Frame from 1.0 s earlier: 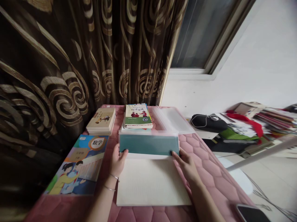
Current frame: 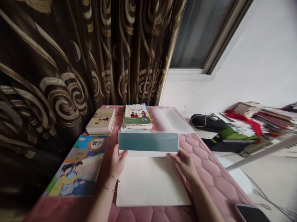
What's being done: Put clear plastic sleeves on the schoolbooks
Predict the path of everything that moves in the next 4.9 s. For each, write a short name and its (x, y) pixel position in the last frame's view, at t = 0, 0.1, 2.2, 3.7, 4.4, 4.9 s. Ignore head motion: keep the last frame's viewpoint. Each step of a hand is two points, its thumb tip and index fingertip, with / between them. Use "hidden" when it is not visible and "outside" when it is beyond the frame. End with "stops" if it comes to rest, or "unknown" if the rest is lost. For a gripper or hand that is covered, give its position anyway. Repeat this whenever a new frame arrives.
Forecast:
teal book in a clear plastic sleeve: (150, 166) (150, 166) (150, 164) (148, 161) (145, 181) (145, 182)
left hand: (127, 149)/(124, 144) (127, 149)/(123, 144) (129, 148)/(125, 145) (159, 200)/(159, 185) (155, 207)/(155, 187) (144, 173)/(140, 158)

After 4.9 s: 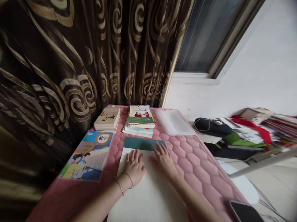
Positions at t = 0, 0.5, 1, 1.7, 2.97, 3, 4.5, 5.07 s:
left hand: (145, 167)/(142, 154) (146, 151)/(143, 142) (142, 149)/(143, 140) (132, 145)/(129, 136) (137, 147)/(137, 139) (137, 147)/(136, 139) (128, 157)/(127, 150) (127, 157)/(127, 150)
right hand: (152, 156)/(153, 147) (147, 160)/(147, 152) (137, 147)/(139, 140) (154, 145)/(162, 140) (143, 145)/(148, 139) (145, 145)/(150, 139) (126, 137)/(132, 136) (127, 138)/(131, 137)

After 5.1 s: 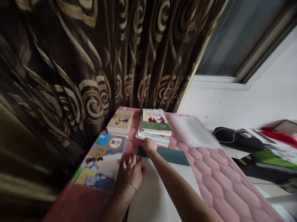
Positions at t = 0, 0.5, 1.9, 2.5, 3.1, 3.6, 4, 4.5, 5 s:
left hand: (142, 166)/(140, 157) (143, 162)/(142, 155) (195, 178)/(184, 164) (197, 181)/(189, 164) (197, 181)/(188, 165) (197, 181)/(188, 165) (197, 182)/(188, 165) (162, 157)/(160, 147) (148, 154)/(141, 142)
right hand: (140, 144)/(144, 143) (148, 147)/(148, 141) unknown

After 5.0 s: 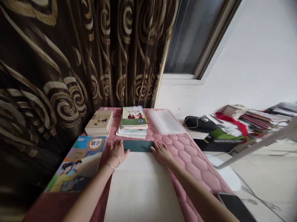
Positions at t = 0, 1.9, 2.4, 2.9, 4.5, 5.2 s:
teal book in a clear plastic sleeve: (140, 176) (153, 167) (153, 167) (137, 168) (137, 164) (136, 165)
left hand: (128, 150)/(122, 140) (119, 167)/(120, 170) (115, 165)/(118, 164) (118, 166)/(119, 160) unknown
right hand: (151, 147)/(153, 141) (182, 161)/(187, 170) (182, 160)/(183, 167) (153, 161)/(145, 160) (151, 148)/(150, 157) (150, 146)/(148, 152)

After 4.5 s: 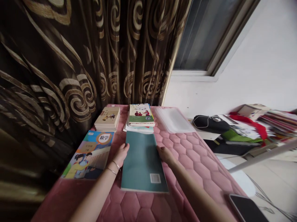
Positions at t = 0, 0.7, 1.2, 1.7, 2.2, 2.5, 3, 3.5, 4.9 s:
teal book in a clear plastic sleeve: (143, 160) (143, 161) (147, 163) (145, 165) (147, 162) (147, 165) (146, 164) (150, 166) (147, 167)
right hand: (157, 145)/(157, 153) (157, 143)/(155, 148) (162, 142)/(158, 146) (159, 143)/(156, 147) (160, 140)/(158, 142) (159, 146)/(159, 143) (154, 157)/(154, 148) (144, 192)/(134, 174) unknown

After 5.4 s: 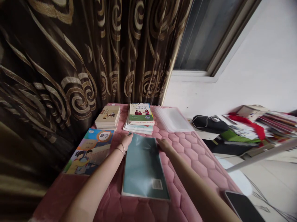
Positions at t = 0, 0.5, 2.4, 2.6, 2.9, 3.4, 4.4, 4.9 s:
teal book in a clear plastic sleeve: (144, 165) (147, 161) (150, 153) (152, 158) (151, 158) (152, 161) (148, 158) (149, 157)
left hand: (135, 133)/(134, 137) (135, 129)/(133, 133) (166, 148)/(172, 149) (149, 154)/(150, 147) (145, 158)/(143, 147) (137, 140)/(135, 145) (143, 154)/(140, 143) (140, 154)/(140, 146)

